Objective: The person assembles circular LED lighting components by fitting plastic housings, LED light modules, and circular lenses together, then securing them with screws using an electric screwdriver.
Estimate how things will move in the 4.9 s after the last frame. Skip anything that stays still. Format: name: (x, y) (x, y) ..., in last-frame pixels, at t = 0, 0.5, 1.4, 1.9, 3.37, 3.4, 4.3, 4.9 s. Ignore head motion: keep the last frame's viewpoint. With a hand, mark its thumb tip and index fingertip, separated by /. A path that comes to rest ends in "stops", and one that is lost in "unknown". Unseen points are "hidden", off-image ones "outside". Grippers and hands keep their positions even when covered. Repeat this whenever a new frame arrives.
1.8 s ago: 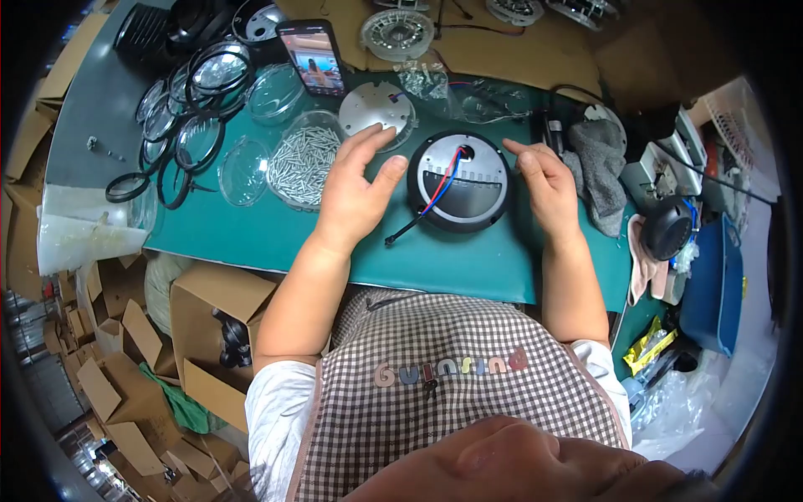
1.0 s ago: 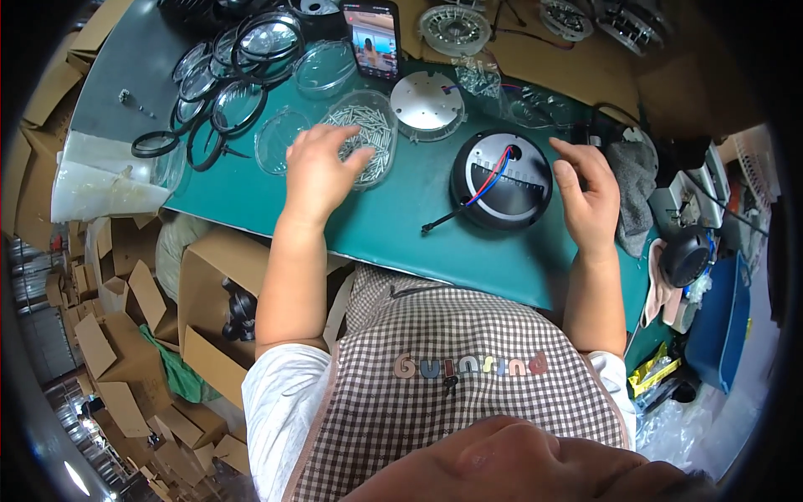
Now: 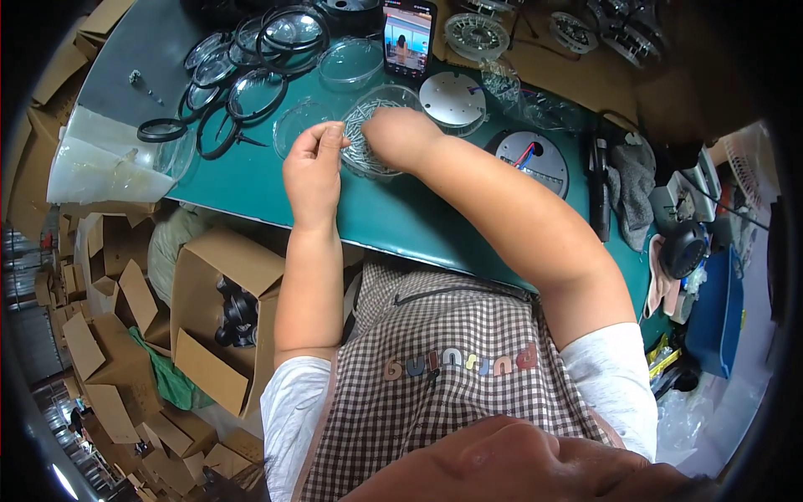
black round lamp housing with wires: (527, 167) (527, 167) (527, 167) (527, 167) (527, 167) (527, 167) (529, 176) (538, 210)
black electric screwdriver: (600, 186) (600, 186) (600, 186) (600, 186) (600, 186) (600, 186) (596, 169) (677, 194)
small silver screw: (343, 136) (326, 133) (488, 228) (485, 188) (488, 191) (488, 191) hidden hidden
left hand: (332, 128)/(339, 125) (331, 131)/(335, 121) (481, 222)/(485, 213) (477, 195)/(476, 187) (477, 207)/(481, 189) (476, 206)/(480, 189) (529, 205)/(534, 150) (544, 250)/(550, 196)
right hand: (384, 144)/(379, 140) (383, 123)/(383, 118) (564, 218)/(557, 211) (562, 222)/(564, 218) (550, 220)/(561, 206) (551, 221)/(563, 205) (585, 190)/(599, 153) (692, 197)/(690, 152)

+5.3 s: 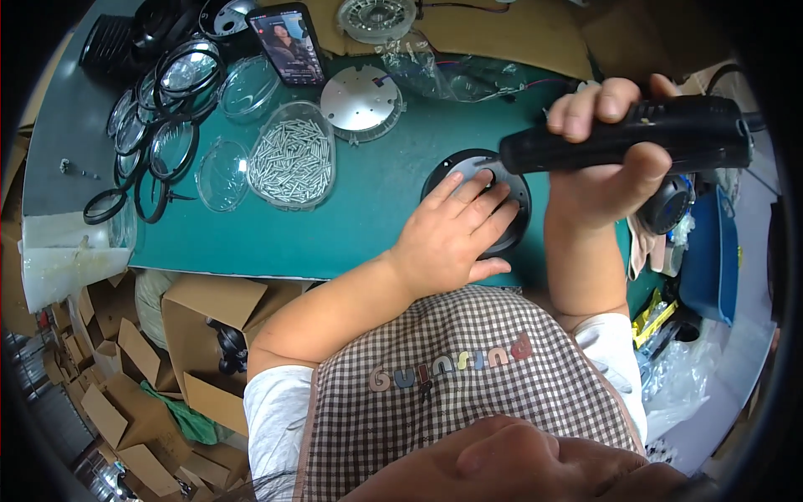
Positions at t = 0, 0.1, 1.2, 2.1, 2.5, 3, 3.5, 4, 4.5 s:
black electric screwdriver: (627, 136) (603, 130) (508, 86) (638, 108) (664, 156) (661, 148) (638, 129) (635, 158) (643, 263)
left hand: (496, 266)/(512, 211) (499, 267)/(513, 209) (499, 265)/(504, 219) (493, 262)/(506, 211) (488, 262)/(502, 208) (485, 264)/(499, 213) (487, 262)/(502, 212) (493, 258)/(506, 208) (489, 234)/(509, 204)
right hand: (662, 170)/(655, 71) (623, 179)/(604, 56) (449, 169)/(442, 82) (635, 111)/(614, 58) (632, 174)/(636, 113) (617, 180)/(609, 108) (552, 161)/(568, 115) (591, 162)/(595, 119) (648, 327)/(645, 213)

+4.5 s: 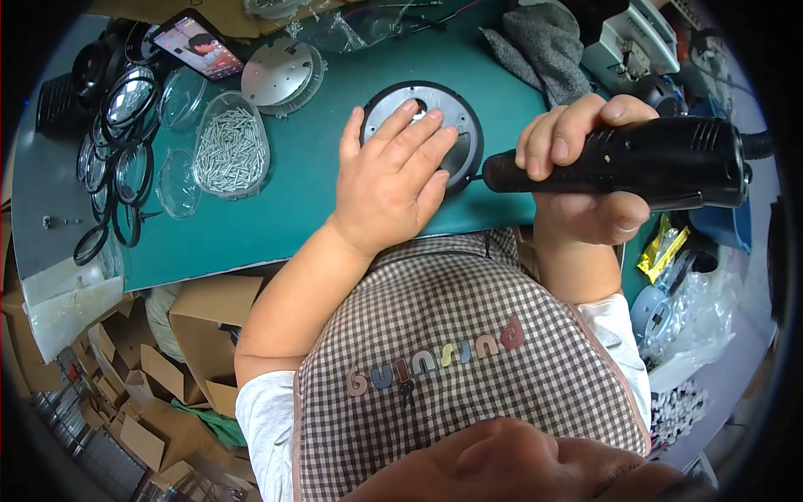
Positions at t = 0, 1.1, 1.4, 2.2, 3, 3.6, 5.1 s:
black electric screwdriver: (621, 163) (547, 206) (561, 192) (292, 278) (347, 245) (299, 263) (494, 68)
left hand: (440, 175)/(453, 135) (424, 153)/(425, 121) (426, 148)/(431, 122) (432, 141)/(438, 119) (429, 139)/(440, 121) (433, 135)/(441, 117) (387, 126)/(358, 91)
right hand: (649, 257)/(610, 100) (576, 279)/(560, 145) (608, 250)/(596, 108) (357, 316)/(320, 168) (439, 329)/(369, 159) (383, 320)/(330, 186) (489, 76)/(509, 35)

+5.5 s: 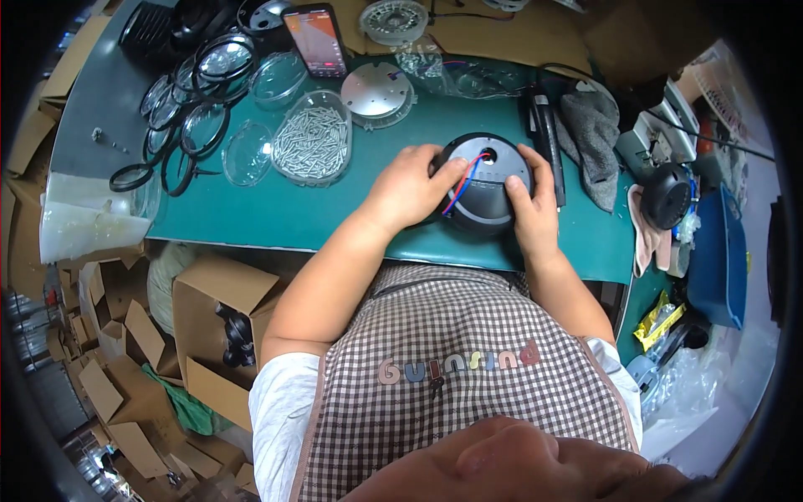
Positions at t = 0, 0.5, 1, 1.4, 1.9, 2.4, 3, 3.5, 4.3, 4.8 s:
black round lamp housing with wires: (482, 183) (450, 186) (243, 247) (234, 346) hidden hidden hidden hidden hidden hidden
black plastic support ring: hidden hidden (490, 203) (490, 203) (492, 190) (486, 174) stops
round clear LED module with metal back: (394, 20) (394, 20) (394, 20) (394, 20) (394, 20) (394, 20) outside (457, 184) (367, 193) (414, 213)
clear plastic bag: (445, 72) (445, 72) (445, 72) (445, 72) (445, 72) (445, 72) (452, 27) (409, 281) hidden hidden
left hand: (464, 162)/(438, 153) (443, 243)/(408, 143) (267, 269)/(215, 259) (226, 346)/(236, 354) (199, 236)/(201, 227) (403, 194)/(403, 184) (410, 190)/(408, 183) (465, 210)/(426, 129) (358, 199)/(340, 142) (393, 221)/(385, 151)
right hand: (504, 182)/(515, 150) (481, 236)/(507, 140) (439, 251)/(441, 169) (515, 193)/(521, 146) (481, 221)/(481, 188) (474, 63)/(470, 46) (488, 2)/outside (504, 214)/(510, 158) (659, 336)/(688, 293) (450, 255)/(448, 200)

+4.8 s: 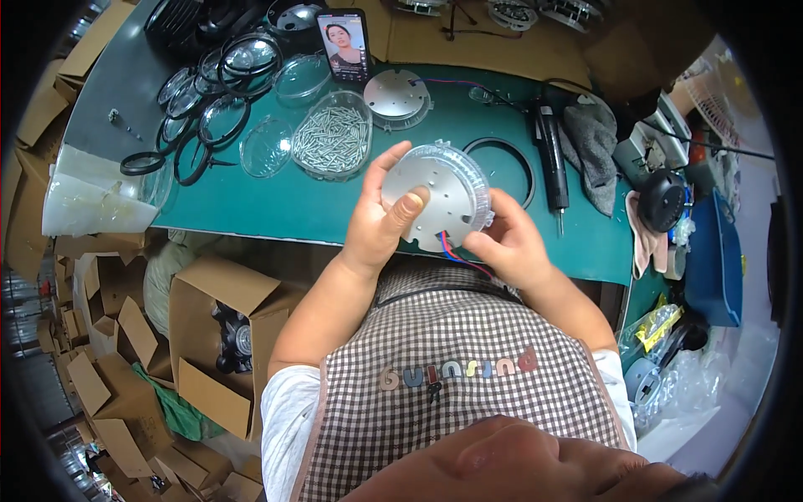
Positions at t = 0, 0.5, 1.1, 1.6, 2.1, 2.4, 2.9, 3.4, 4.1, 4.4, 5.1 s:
round clear LED module with metal back: (435, 197) (435, 181) (445, 164) (455, 184) (452, 187) (455, 189) (448, 184) (453, 186) (328, 188) (292, 196) (292, 195)
gray wiping cloth: (591, 148) (591, 148) (529, 145) (466, 155) (455, 158) (460, 189) (447, 169) (477, 178) (563, 129) (563, 129) hidden
left hand: (415, 203)/(404, 146) (425, 195)/(410, 133) (383, 138)/(444, 124) (411, 150)/(461, 140) (411, 167)/(457, 144) (401, 158)/(452, 135) (400, 158)/(450, 142) (419, 177)/(438, 133) (265, 199)/(334, 154) (240, 214)/(288, 165) unknown
right hand: (465, 242)/(462, 193) (544, 167)/(554, 148) (556, 187)/(566, 140) (471, 198)/(468, 177) (463, 202)/(460, 180) (492, 221)/(475, 204) (459, 204)/(452, 174) (487, 211)/(495, 203) (452, 139)/(445, 105) (317, 117)/(314, 100) (264, 39)/(255, 35)

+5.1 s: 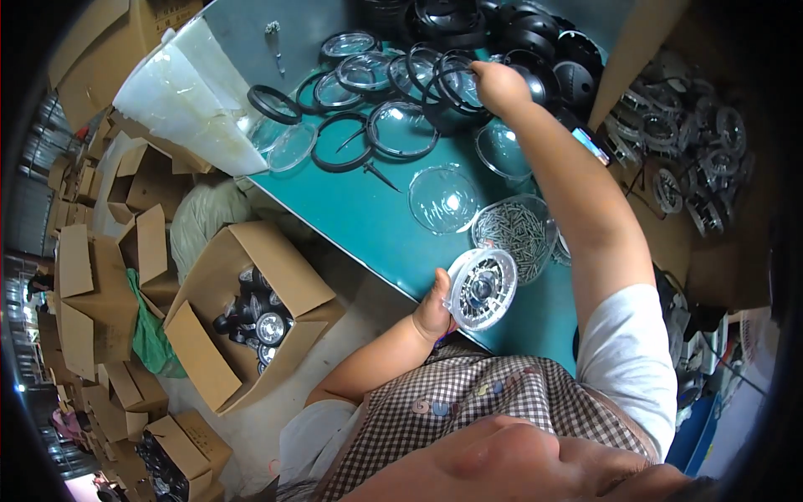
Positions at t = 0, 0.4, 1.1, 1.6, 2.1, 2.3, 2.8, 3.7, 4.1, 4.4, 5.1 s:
round clear LED module with metal back: (479, 287) (486, 293) (494, 284) (494, 280) (519, 331) (529, 325) hidden hidden (571, 391) (596, 329) (601, 342)
black lens rim: (462, 87) (507, 152) stops
clear lens with black rim: (460, 79) (460, 79) (487, 54) (525, 108) (563, 266) (573, 281) hidden hidden (627, 297) (598, 305) (607, 332)
right hand: (486, 77)/(475, 64) (506, 105)/(509, 88) (501, 59)/(504, 49) (572, 153)/(566, 132) (591, 320)/(579, 313) (600, 336)/(598, 327) (631, 352)/(620, 338) (604, 284)/(601, 273) (621, 319)/(620, 295) (592, 329)/(601, 302) (603, 350)/(612, 318)

